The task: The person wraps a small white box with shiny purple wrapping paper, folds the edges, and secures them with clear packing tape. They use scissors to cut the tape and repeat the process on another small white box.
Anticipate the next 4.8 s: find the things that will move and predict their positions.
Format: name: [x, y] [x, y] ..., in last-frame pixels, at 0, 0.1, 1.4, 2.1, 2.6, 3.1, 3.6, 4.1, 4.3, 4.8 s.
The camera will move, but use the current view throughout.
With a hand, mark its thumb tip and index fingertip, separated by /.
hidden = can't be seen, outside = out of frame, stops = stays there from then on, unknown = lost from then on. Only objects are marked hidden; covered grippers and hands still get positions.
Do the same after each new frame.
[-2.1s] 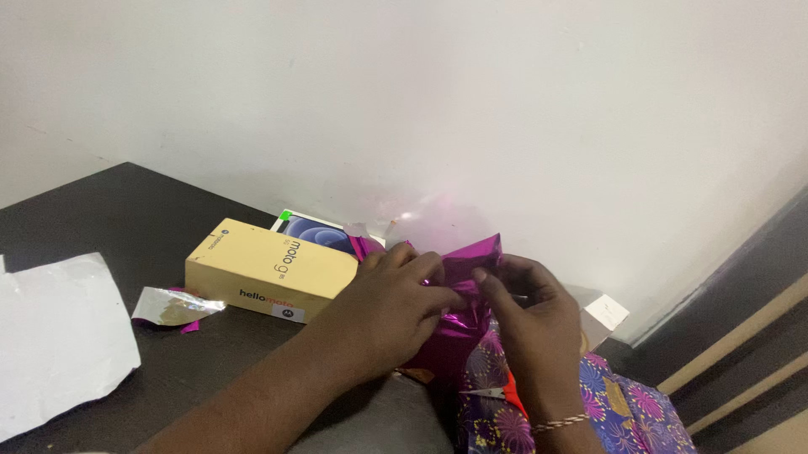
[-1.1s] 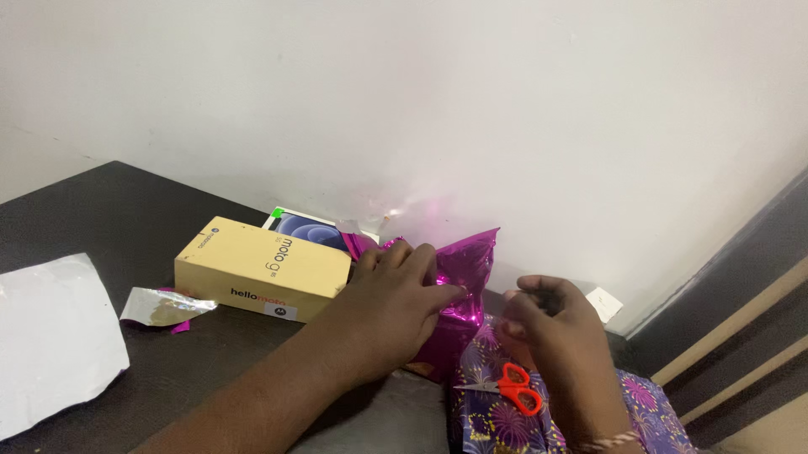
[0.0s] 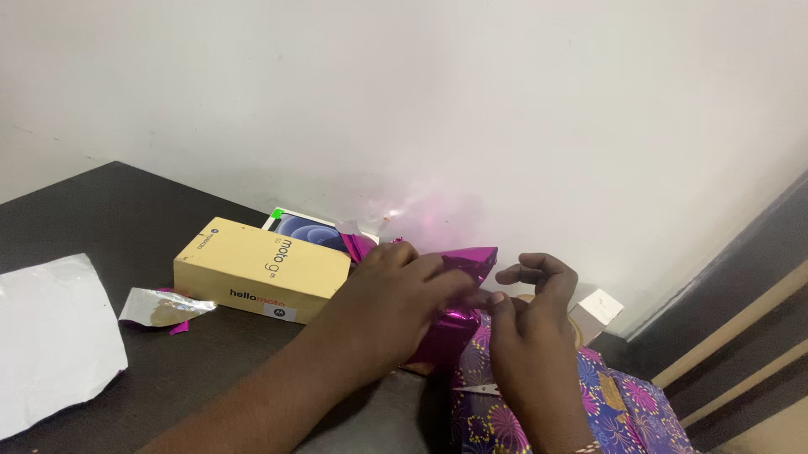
box wrapped in shiny purple paper: [448, 318] [448, 317] [441, 316] [441, 313] [428, 315] [430, 315] [429, 324] [430, 324] [429, 324] [420, 322]
left hand: [435, 310]/[463, 284] [443, 351]/[485, 292] [426, 308]/[446, 297] [416, 287]/[420, 265] [410, 295]/[422, 280] [408, 313]/[421, 297] [426, 319]/[435, 288] [437, 291]/[427, 280] [436, 291]/[428, 278] [426, 279]/[429, 273]
right hand: [500, 294]/[532, 261] [500, 296]/[533, 261] [471, 299]/[466, 287] [471, 291]/[494, 254] [465, 297]/[477, 263] [494, 282]/[510, 246] [449, 320]/[454, 284] [454, 293]/[463, 287] [456, 295]/[462, 282] [445, 305]/[456, 291]

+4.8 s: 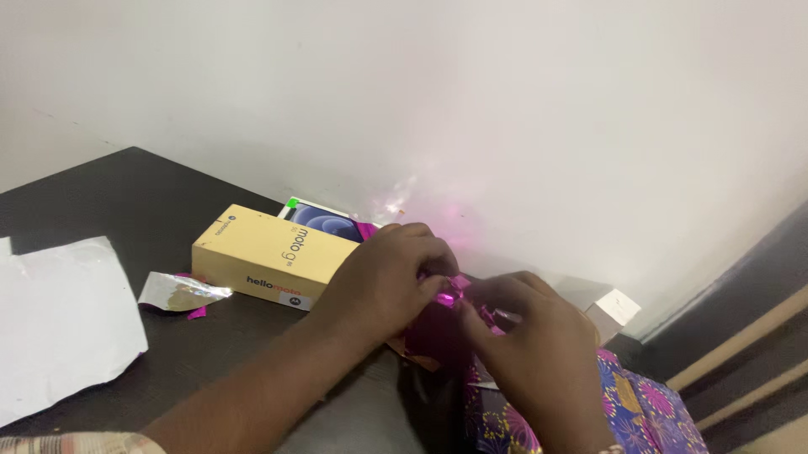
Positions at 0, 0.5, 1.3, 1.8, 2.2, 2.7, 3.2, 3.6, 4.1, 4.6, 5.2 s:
box wrapped in shiny purple paper: [437, 322] [429, 318] [436, 321] [437, 321] [442, 319] [439, 323] [431, 276] [435, 279] [434, 277] [426, 265] [431, 265]
roll of brown packing tape: hidden hidden hidden hidden hidden hidden hidden hidden [543, 331] [521, 292] [503, 295]
left hand: [444, 279]/[446, 273] [423, 291]/[434, 288] [431, 292]/[454, 258] [436, 291]/[449, 284] [433, 299]/[441, 294] [422, 310]/[446, 296] [489, 345]/[495, 254] [455, 337]/[491, 300] [459, 334]/[478, 313] [456, 306]/[463, 301] [496, 337]/[471, 311]
right hand: [462, 305]/[473, 292] [466, 321]/[473, 307] [472, 306]/[507, 251] [476, 313]/[512, 247] [477, 308]/[524, 238] [469, 307]/[535, 248] [472, 302]/[531, 239] [485, 305]/[532, 254] [548, 347]/[543, 322] [555, 302]/[537, 288] [501, 338]/[503, 326]

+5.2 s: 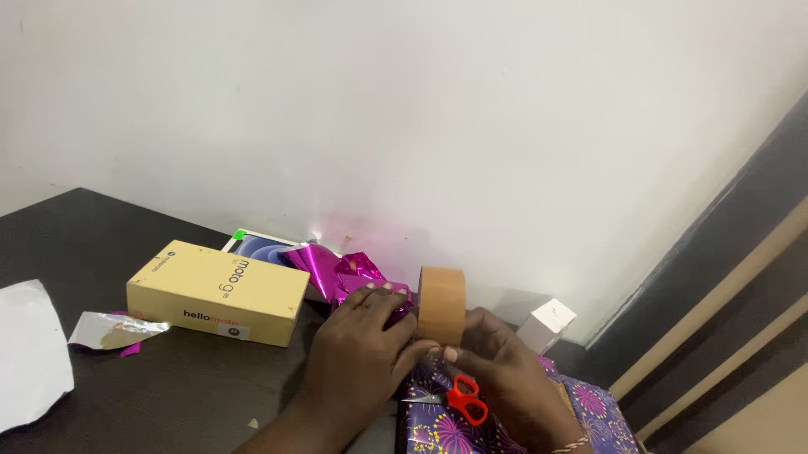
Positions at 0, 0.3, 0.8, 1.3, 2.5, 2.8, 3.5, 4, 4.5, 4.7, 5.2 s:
roll of brown packing tape: [442, 305] [447, 326] [448, 316] [429, 324] [435, 320] [441, 321] [442, 322] [434, 317] stops
left hand: [433, 345]/[410, 323] [441, 359]/[414, 321] [435, 363]/[421, 328] [429, 338]/[418, 330] [419, 352]/[410, 324] [401, 340]/[416, 314] [415, 352]/[413, 326] [412, 344]/[406, 328] [421, 351]/[401, 331] stops
right hand: [442, 346]/[445, 334] [469, 308]/[458, 304] [495, 285]/[467, 298] [451, 337]/[449, 291] [460, 313]/[468, 299] [464, 315]/[476, 311] [457, 333]/[463, 329] [449, 324]/[456, 296] [436, 315]/[446, 316] [452, 330]/[457, 309] [441, 325]/[457, 309]

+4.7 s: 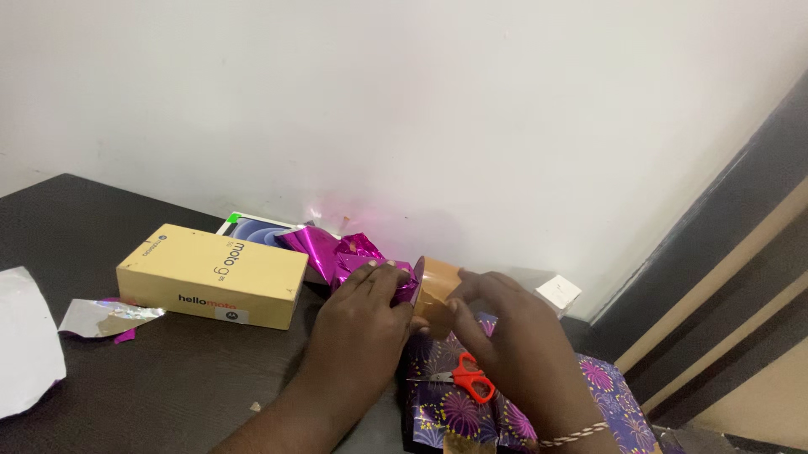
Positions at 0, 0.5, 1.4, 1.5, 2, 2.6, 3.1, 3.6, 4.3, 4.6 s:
small orange-handled scissors: [460, 377] [460, 377] [460, 377] [460, 377] [460, 377] [460, 377] [460, 377] [458, 380] [507, 357] [528, 346]
left hand: [423, 325]/[403, 307] [421, 326]/[403, 312] [417, 323]/[400, 291] [425, 324]/[422, 259] [418, 301]/[419, 285] [411, 300]/[415, 280] [417, 311]/[419, 283] [418, 318]/[414, 294] stops
right hand: [453, 308]/[458, 287] [443, 303]/[459, 287] [427, 322]/[445, 303] [438, 324]/[451, 301] [445, 305]/[446, 285] [424, 333]/[458, 265] [436, 328]/[475, 264] [477, 388]/[461, 371] [520, 345]/[528, 384] [563, 294]/[540, 392]

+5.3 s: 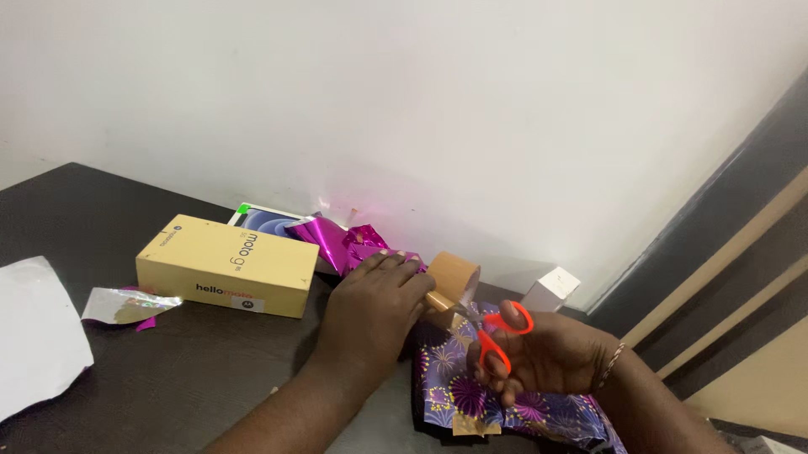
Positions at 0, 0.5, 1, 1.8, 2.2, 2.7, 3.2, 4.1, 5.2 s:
roll of brown packing tape: [451, 289] [448, 289] [447, 286] [450, 291] [447, 288] [447, 285] [451, 290] [473, 284] [444, 287]
small orange-handled scissors: [489, 329] [488, 338] [502, 350] [522, 333] [511, 334] hidden hidden hidden hidden
cut piece of brown tape: hidden hidden hidden hidden hidden hidden hidden [439, 275] [450, 287]
left hand: [424, 298]/[426, 280] [424, 298]/[426, 281] [435, 296]/[423, 286] [434, 293]/[423, 281] [432, 289]/[422, 279] [433, 290]/[422, 281] [430, 278]/[419, 279] [427, 282]/[421, 271] [389, 286]/[402, 242]
right hand: [508, 294]/[502, 368] [502, 323]/[507, 359] [503, 361]/[518, 370] [538, 345]/[543, 351] [529, 345]/[533, 346] [486, 269]/[461, 290] [467, 285]/[456, 307] [453, 291]/[475, 298] [466, 281]/[487, 266]

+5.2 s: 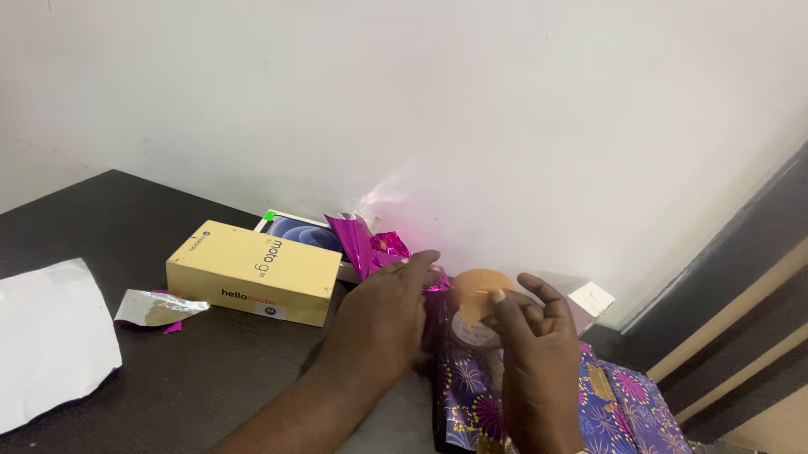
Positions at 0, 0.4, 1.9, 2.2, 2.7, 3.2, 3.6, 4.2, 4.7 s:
box wrapped in shiny purple paper: [399, 261] [406, 260] [402, 273] [410, 298] [409, 306] stops
cut piece of brown tape: [480, 300] [471, 293] [438, 287] [434, 274] [423, 285] stops
left hand: [418, 296]/[432, 252] [417, 297]/[434, 265] [416, 283]/[401, 254] [402, 288]/[400, 221] [414, 286]/[394, 229] [411, 291]/[405, 275] [407, 294]/[417, 277] stops
right hand: [498, 294]/[519, 279] [484, 288]/[509, 267] [455, 274]/[484, 261] [459, 275]/[486, 263] [440, 276]/[490, 271] [440, 281]/[478, 277] [455, 281]/[474, 283] [437, 287]/[435, 276] [426, 292]/[433, 262]

